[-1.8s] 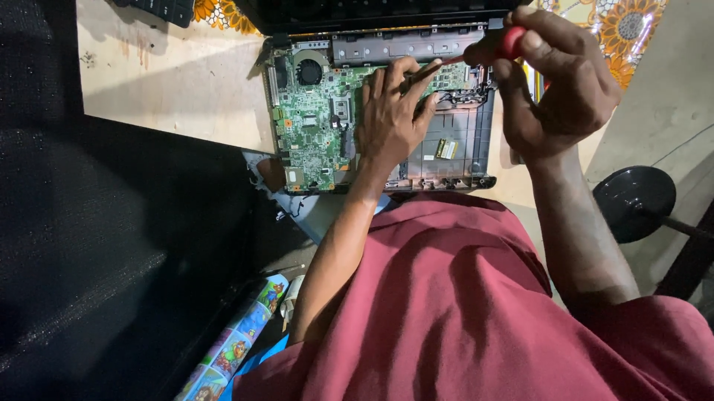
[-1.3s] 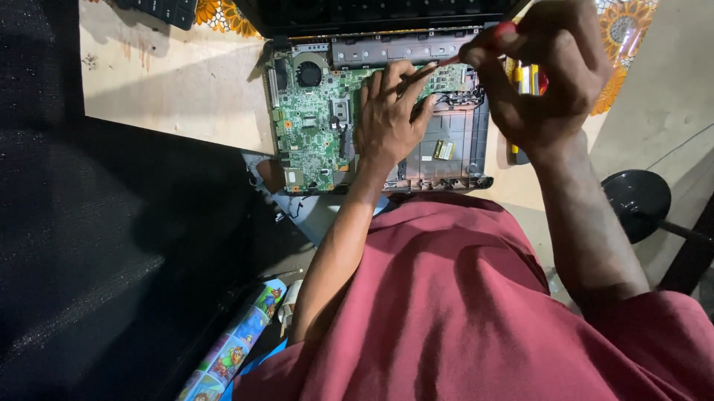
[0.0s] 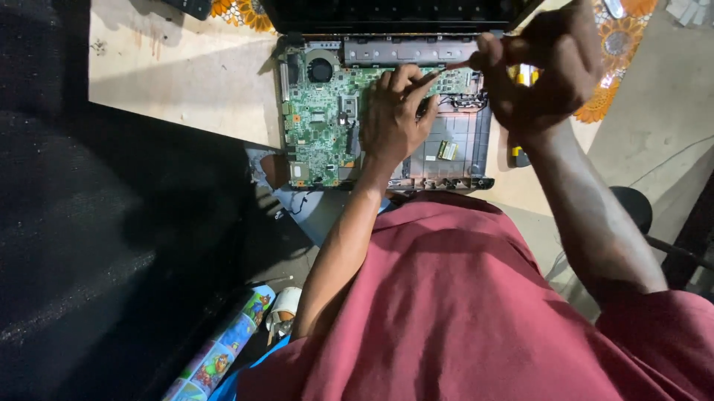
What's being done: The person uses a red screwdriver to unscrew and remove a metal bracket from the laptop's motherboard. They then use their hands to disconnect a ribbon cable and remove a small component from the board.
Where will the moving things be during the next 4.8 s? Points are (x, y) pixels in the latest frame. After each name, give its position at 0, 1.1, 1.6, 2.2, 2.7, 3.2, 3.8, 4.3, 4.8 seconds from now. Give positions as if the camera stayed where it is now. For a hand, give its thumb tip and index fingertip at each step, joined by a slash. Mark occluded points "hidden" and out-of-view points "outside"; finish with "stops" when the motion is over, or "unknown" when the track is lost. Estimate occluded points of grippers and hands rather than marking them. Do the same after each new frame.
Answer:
red screwdriver: (477, 60) (486, 61) (497, 55) (525, 63) (577, 101) (528, 174) (490, 185) (492, 185) (503, 191)
left hand: (436, 99)/(428, 79) (435, 96)/(427, 82) (437, 98)/(427, 80) (436, 96)/(439, 72) (444, 91)/(443, 63) (466, 92)/(455, 53) (456, 90)/(453, 57) (447, 95)/(445, 68) (443, 92)/(445, 75)
right hand: (487, 41)/(516, 58) (504, 56)/(530, 58) (509, 35)/(549, 23) (523, 57)/(576, 63) (648, 73)/(681, 90) (566, 117)/(569, 126) (496, 132)/(500, 139) (498, 130)/(500, 139) (460, 92)/(470, 85)

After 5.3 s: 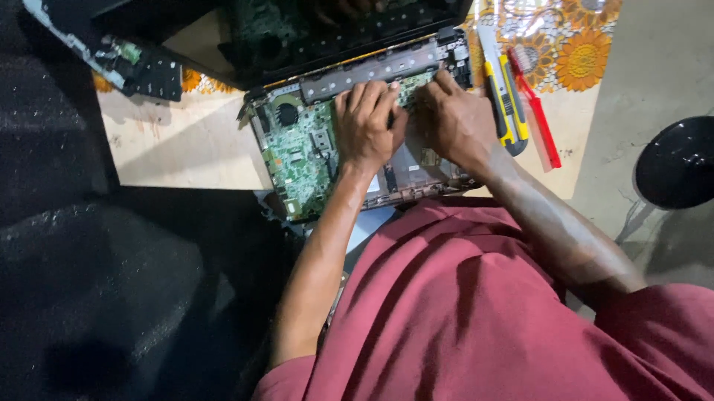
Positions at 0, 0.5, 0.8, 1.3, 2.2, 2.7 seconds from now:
red screwdriver: (480, 181) (471, 173) (466, 163) (466, 170) (467, 187) (452, 151)
left hand: (394, 99)/(396, 92) (400, 143)/(389, 113) (392, 180)/(390, 171) (381, 215)/(385, 209) (368, 220)/(373, 216) (357, 189)/(365, 186)
right hand: (418, 104)/(423, 95) (406, 92)/(404, 80) (406, 97)/(419, 71) (375, 221)/(390, 220) (477, 193)/(496, 153) (486, 158)/(505, 117)

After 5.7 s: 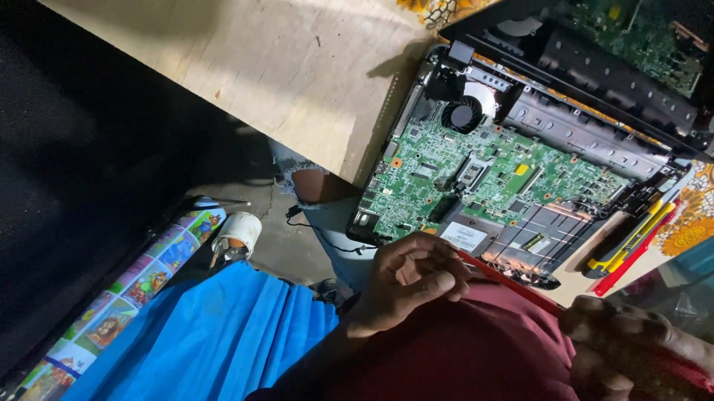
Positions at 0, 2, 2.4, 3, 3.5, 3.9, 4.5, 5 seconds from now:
red screwdriver: (580, 323) (475, 220) (467, 206) (382, 305) (378, 315) (371, 304) (381, 299) (357, 308)
left hand: (452, 283)/(457, 260) (372, 197)/(364, 173) (370, 199)/(364, 174) (373, 193)/(366, 176) (376, 193)/(367, 176) (377, 191)/(367, 176) (373, 202)/(363, 186) (376, 194)/(364, 180)
right hand: (693, 371)/(688, 332) (489, 227)/(481, 225) (529, 239)/(503, 208) (426, 327)/(425, 353) (406, 334)/(443, 358) (411, 325)/(425, 328) (364, 299)/(417, 296) (380, 341)/(395, 311)

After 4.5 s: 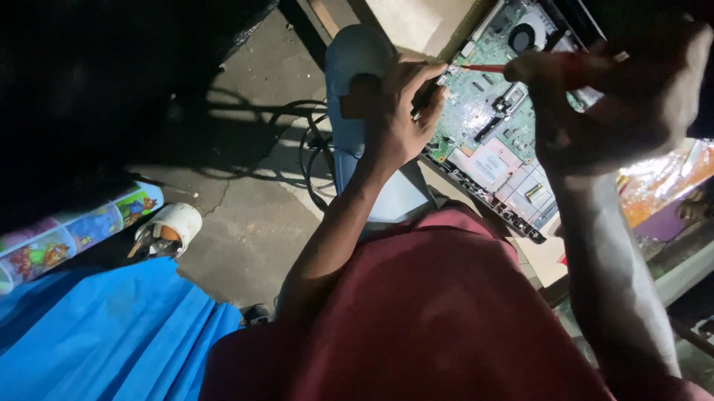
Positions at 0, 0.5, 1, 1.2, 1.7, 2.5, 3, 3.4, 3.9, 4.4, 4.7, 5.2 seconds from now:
red screwdriver: (524, 69) (507, 69) (527, 69) (512, 77) (532, 67) (526, 61) (520, 73) (516, 81) (512, 79) (541, 77) (553, 72) (576, 74)
right hand: (525, 49)/(559, 64) (548, 70)/(549, 63) (565, 47)/(612, 53) (572, 79)/(596, 69) (591, 50)/(614, 56) (574, 71)/(609, 62) (576, 74)/(608, 66) (536, 80)/(551, 102) (509, 65)/(558, 93) (541, 81)/(580, 82) (558, 67)/(587, 83) (578, 62)/(624, 69)

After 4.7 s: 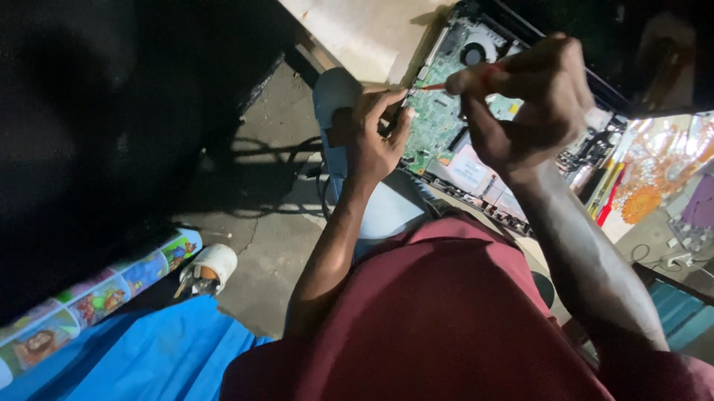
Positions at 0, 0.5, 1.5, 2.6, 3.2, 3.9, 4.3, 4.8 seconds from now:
red screwdriver: (460, 82) (478, 80) (458, 81) outside (681, 141) (692, 131) (652, 137) (652, 137)
small black component with wire: hidden hidden hidden hidden (713, 102) (713, 102) (713, 102) outside
left hand: (410, 110)/(406, 93) (410, 111)/(407, 92) (390, 146)/(389, 146) (337, 156)/(333, 146) (328, 168)/(313, 157) (485, 184)/(494, 173) (506, 190)/(511, 183) (517, 186)/(521, 183)
right hand: (459, 78)/(490, 87) (475, 72)/(515, 71) (498, 81)/(504, 75) (713, 216)/(712, 232) (682, 168)/(697, 176) (713, 171)/outside (695, 123)/outside outside

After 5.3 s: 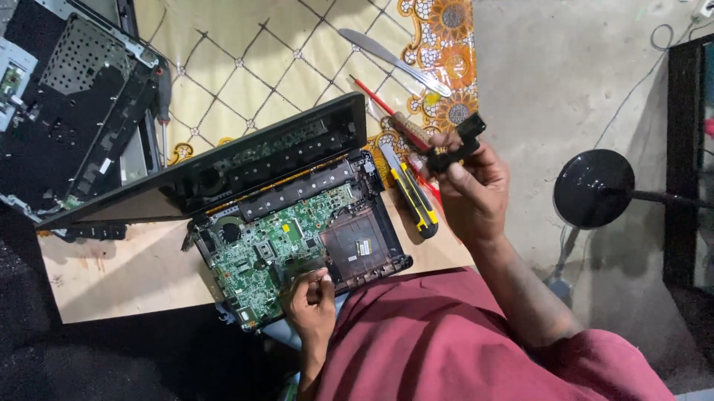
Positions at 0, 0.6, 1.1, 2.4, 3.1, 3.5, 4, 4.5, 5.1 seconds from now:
small black component with wire: (460, 143) (437, 195) (456, 174) (392, 115) (384, 124) (379, 129) (379, 129) hidden hidden
left hand: (323, 278)/(325, 273) (321, 283)/(324, 277) (322, 287)/(326, 282) (320, 288)/(321, 279) (305, 294)/(310, 283) (302, 314)/(286, 307) (336, 283)/(288, 262) (326, 283)/(276, 259) (324, 279)/(293, 258)
right hand: (450, 169)/(452, 154) (456, 210)/(440, 196) (458, 195)/(459, 177) (399, 113)/(395, 99) (398, 243)/(386, 249) (378, 261)/(375, 260) stops

